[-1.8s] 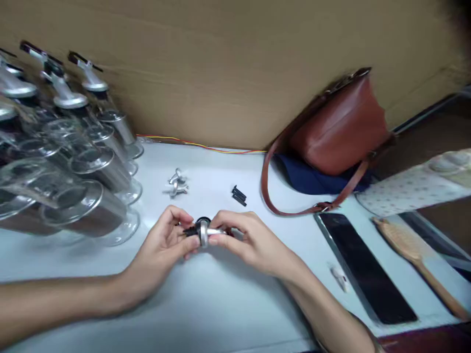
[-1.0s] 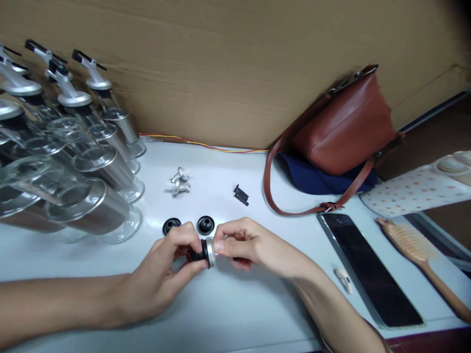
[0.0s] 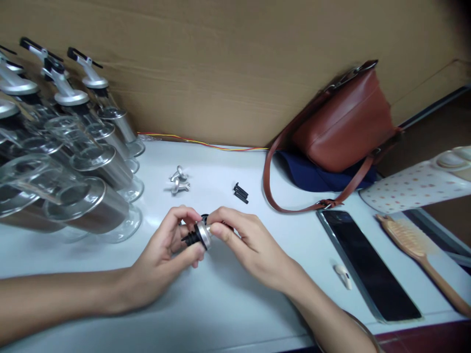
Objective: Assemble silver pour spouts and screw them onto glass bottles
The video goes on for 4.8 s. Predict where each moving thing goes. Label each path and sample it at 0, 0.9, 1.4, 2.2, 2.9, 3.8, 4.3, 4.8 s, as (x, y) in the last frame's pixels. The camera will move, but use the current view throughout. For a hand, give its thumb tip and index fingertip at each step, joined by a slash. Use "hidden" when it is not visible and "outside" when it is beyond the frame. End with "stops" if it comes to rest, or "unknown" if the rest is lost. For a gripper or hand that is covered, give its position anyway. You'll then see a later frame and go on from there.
silver pour spout with black stopper: (202, 234) (205, 229) (210, 234) (213, 235) (203, 220) (207, 233) (206, 241) (204, 231)
left hand: (204, 244)/(199, 226) (205, 240)/(204, 221) (209, 247)/(207, 228) (213, 251)/(206, 230) (206, 228)/(201, 214) (206, 239)/(203, 230) (210, 251)/(200, 240) (201, 243)/(201, 229)
right hand: (209, 226)/(208, 244) (215, 210)/(210, 216) (221, 221)/(227, 228) (276, 204)/(287, 230) (200, 225)/(199, 212) (201, 246)/(216, 227) (208, 257)/(216, 237) (203, 254)/(213, 234)

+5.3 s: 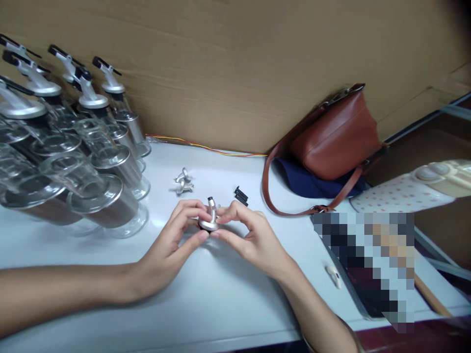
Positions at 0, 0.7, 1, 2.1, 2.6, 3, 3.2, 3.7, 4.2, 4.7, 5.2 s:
silver pour spout with black stopper: (210, 221) (214, 238) (214, 239) (213, 234) (212, 233) (211, 237) (212, 243) (213, 238) (215, 244) (214, 242) (212, 237)
black spout lever: (241, 193) (242, 195) (244, 186) (219, 214) (220, 216) (216, 219) (218, 225) (225, 223) (225, 216) (226, 216) (221, 218)
left hand: (205, 229)/(213, 221) (220, 255)/(208, 220) (219, 257)/(208, 211) (216, 247)/(212, 211) (214, 243)/(212, 215) (217, 252)/(208, 220) (219, 262)/(208, 226) (217, 254)/(219, 222) (219, 263)/(215, 204) (217, 262)/(215, 210) (215, 252)/(218, 212)
right hand: (210, 233)/(220, 229) (249, 196)/(244, 199) (246, 193)/(246, 197) (221, 226)/(228, 225) (218, 231)/(226, 229) (216, 232)/(225, 238) (220, 237)/(229, 246) (226, 234)/(228, 231) (235, 222)/(226, 229) (235, 226)/(226, 231) (228, 232)/(220, 228)

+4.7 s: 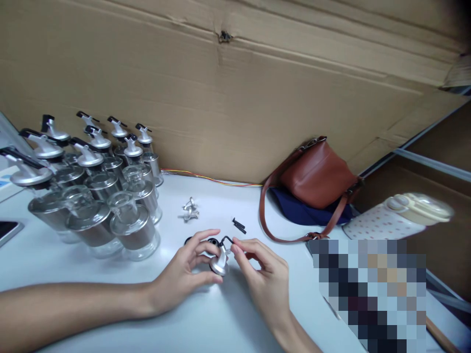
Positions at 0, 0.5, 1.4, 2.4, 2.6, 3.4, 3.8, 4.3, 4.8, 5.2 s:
silver pour spout with black stopper: (219, 263) (217, 258) (217, 257) (217, 262) (217, 265) (215, 256) (216, 264) (233, 255) (273, 269) (303, 285)
black spout lever: (228, 239) (225, 240) (225, 241) (224, 245) (220, 246) (223, 242) (225, 249) (243, 239) (291, 242) (343, 266)
glass bottle with steel sleeve: (134, 227) (134, 227) (134, 227) (134, 227) (134, 227) (134, 227) (134, 227) (134, 227) (187, 262) (239, 297)
left hand: (222, 281)/(219, 235) (220, 272)/(222, 236) (218, 269)/(221, 236) (220, 277)/(219, 245) (220, 281)/(215, 249) (217, 268)/(221, 235) (219, 277)/(224, 244) (144, 217)/(148, 183) unknown
right hand: (235, 248)/(228, 252) (230, 253)/(224, 249) (227, 256)/(224, 249) (229, 253)/(223, 262) (227, 257)/(220, 264) (222, 261)/(224, 257) (223, 257)/(228, 261) (238, 243)/(233, 231) (282, 245)/(287, 232) (313, 265)/(342, 261)

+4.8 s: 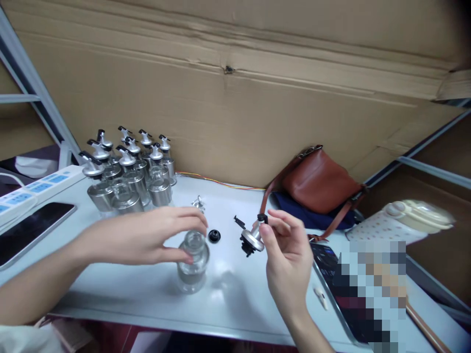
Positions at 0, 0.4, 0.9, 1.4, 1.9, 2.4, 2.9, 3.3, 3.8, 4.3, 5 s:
silver pour spout with black stopper: (252, 238) (263, 241) (257, 246) (251, 252) (245, 255) (166, 200) (149, 187) stops
black spout lever: (263, 218) (282, 223) (266, 223) (255, 235) (249, 240) (165, 189) (153, 182) (144, 176) stops
glass bottle with steel sleeve: (193, 239) (232, 269) (237, 273) (235, 274) (231, 275) (170, 228) (155, 214) stops
silver pour spout: (197, 209) (197, 209) (197, 209) (197, 209) (197, 209) (197, 209) (197, 209) (198, 210) (201, 212) (219, 235) (223, 267)
right hand: (260, 224)/(264, 215) (275, 232)/(287, 224) (262, 235)/(251, 228) (258, 245)/(244, 245) (253, 247)/(235, 239) (237, 244)/(234, 222) (240, 237)/(232, 227) (254, 236)/(242, 229) (226, 251)/(212, 238) (231, 250)/(226, 247) (251, 243)/(246, 246)

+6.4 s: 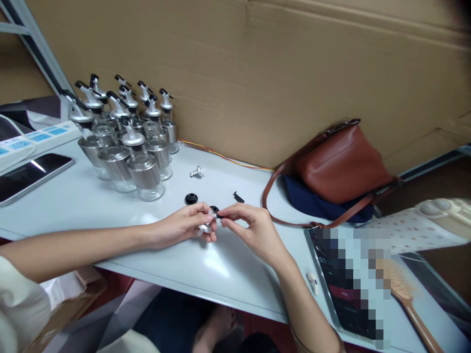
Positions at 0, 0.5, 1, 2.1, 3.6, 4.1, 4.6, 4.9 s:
silver pour spout: (206, 225) (204, 233) (202, 234) (203, 235) (242, 192) (228, 208) stops
small black nozzle cap: (219, 216) (215, 222) (213, 227) (216, 223) (258, 196) hidden hidden hidden
left hand: (216, 217)/(210, 219) (219, 225)/(209, 228) (216, 226)/(206, 228) (218, 223)/(206, 228) (203, 219)/(222, 216) (212, 216)/(213, 214) (209, 201)/(211, 204) (213, 216)/(214, 209)
right hand: (222, 219)/(215, 217) (219, 225)/(211, 225) (216, 226)/(212, 229) (222, 222)/(213, 223) (251, 197)/(253, 196) (233, 208)/(230, 215) (235, 208)/(230, 208) (233, 211)/(228, 211)

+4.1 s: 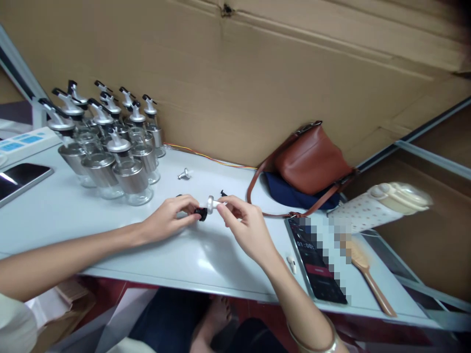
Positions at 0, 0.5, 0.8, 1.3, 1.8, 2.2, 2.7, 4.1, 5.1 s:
silver pour spout: (213, 204) (216, 203) (214, 206) (207, 211) (202, 214) (204, 219) (202, 204) (197, 219) (196, 221)
black ribbed stopper: (201, 213) (199, 203) (201, 207) (198, 211) (195, 213) (196, 218) (196, 205) (196, 224) (195, 227)
left hand: (200, 214)/(202, 212) (196, 201)/(199, 203) (201, 213)/(202, 207) (199, 211)/(198, 214) (199, 219)/(196, 215) (199, 225)/(196, 221) (199, 212)/(196, 206) (198, 227)/(192, 215) (194, 233)/(184, 216)
right hand: (218, 204)/(216, 212) (220, 205)/(217, 205) (219, 207)/(214, 208) (214, 215)/(206, 213) (206, 218)/(203, 218) (204, 218)/(201, 224) (199, 217)/(201, 202) (197, 230)/(190, 218) (200, 235)/(190, 222)

